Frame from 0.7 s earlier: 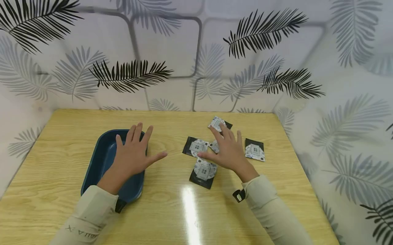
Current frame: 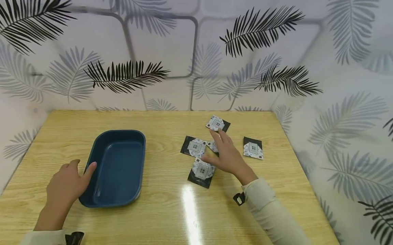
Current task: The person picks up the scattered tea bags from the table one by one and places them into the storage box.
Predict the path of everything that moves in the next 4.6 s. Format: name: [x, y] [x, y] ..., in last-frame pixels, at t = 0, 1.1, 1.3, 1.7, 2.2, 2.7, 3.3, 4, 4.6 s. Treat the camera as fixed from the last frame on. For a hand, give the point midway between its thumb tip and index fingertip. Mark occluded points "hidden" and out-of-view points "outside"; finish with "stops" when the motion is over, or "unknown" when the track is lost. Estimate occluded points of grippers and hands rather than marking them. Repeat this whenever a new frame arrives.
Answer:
black and white tea bag: [202, 173] [202, 173] [201, 174] [201, 174] [202, 173] [195, 159] [177, 155] [160, 150] [140, 159]
left hand: [98, 159] [97, 168] stops
right hand: [206, 142] [207, 159] [206, 161] [204, 165] [204, 164] [198, 153] [182, 146] [167, 142] [149, 149]

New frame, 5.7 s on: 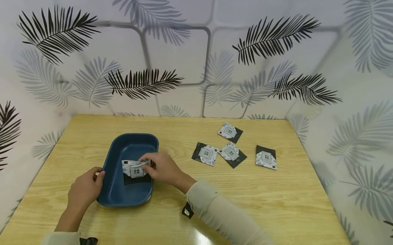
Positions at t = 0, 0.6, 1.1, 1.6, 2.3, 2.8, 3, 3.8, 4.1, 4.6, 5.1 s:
black and white tea bag: [136, 172] [130, 184] [130, 189] stops
right hand: [146, 161] [140, 171] [138, 174] [138, 176] [134, 180] [133, 183] [136, 179] [157, 168] [163, 166] [175, 159] [186, 154]

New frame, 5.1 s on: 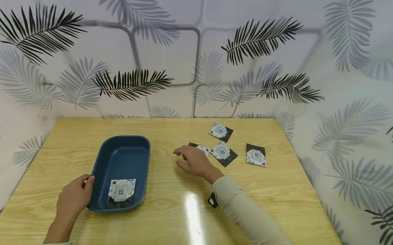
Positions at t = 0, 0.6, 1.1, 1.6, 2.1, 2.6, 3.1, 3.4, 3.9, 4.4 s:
black and white tea bag: [200, 149] [200, 149] [200, 149] [200, 149] [197, 157] [198, 156] [196, 149] [196, 147] [195, 151] [203, 155]
right hand: [178, 154] [187, 150] [196, 146] [200, 145] [202, 148] [202, 148] [199, 148] stops

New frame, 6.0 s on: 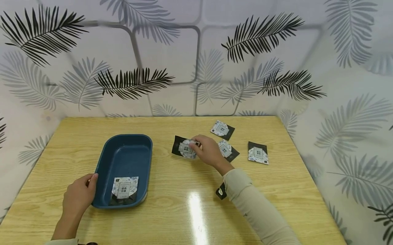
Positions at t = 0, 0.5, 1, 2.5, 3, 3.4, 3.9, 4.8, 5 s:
black and white tea bag: [185, 148] [184, 147] [181, 146] [176, 146] [168, 146] [165, 146] [159, 148] [149, 147] [145, 146]
right hand: [191, 142] [190, 142] [188, 141] [183, 140] [176, 140] [173, 140] [168, 142] [158, 140] [154, 140]

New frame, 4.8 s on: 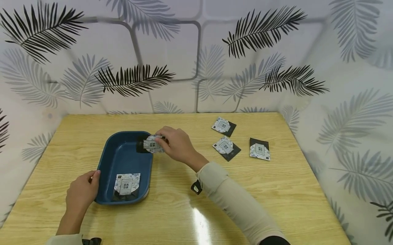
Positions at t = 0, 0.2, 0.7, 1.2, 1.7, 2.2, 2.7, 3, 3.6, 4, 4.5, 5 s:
black and white tea bag: [150, 144] [146, 143] [139, 151] [131, 159] [127, 170] stops
right hand: [159, 138] [155, 137] [148, 144] [141, 150] [138, 160] [137, 161] [135, 159] [136, 157] [137, 157] [141, 154] [163, 144] [197, 138]

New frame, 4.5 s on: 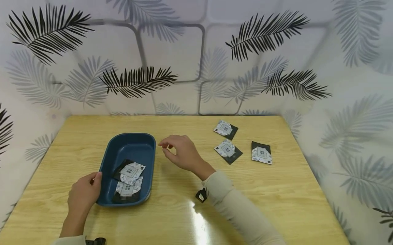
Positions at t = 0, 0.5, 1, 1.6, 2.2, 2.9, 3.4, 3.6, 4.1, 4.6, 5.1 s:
right hand: [166, 146] [199, 140] [223, 142] [229, 146] [228, 147] [227, 147] [225, 143] [227, 143] [228, 140] [228, 140] [229, 144]

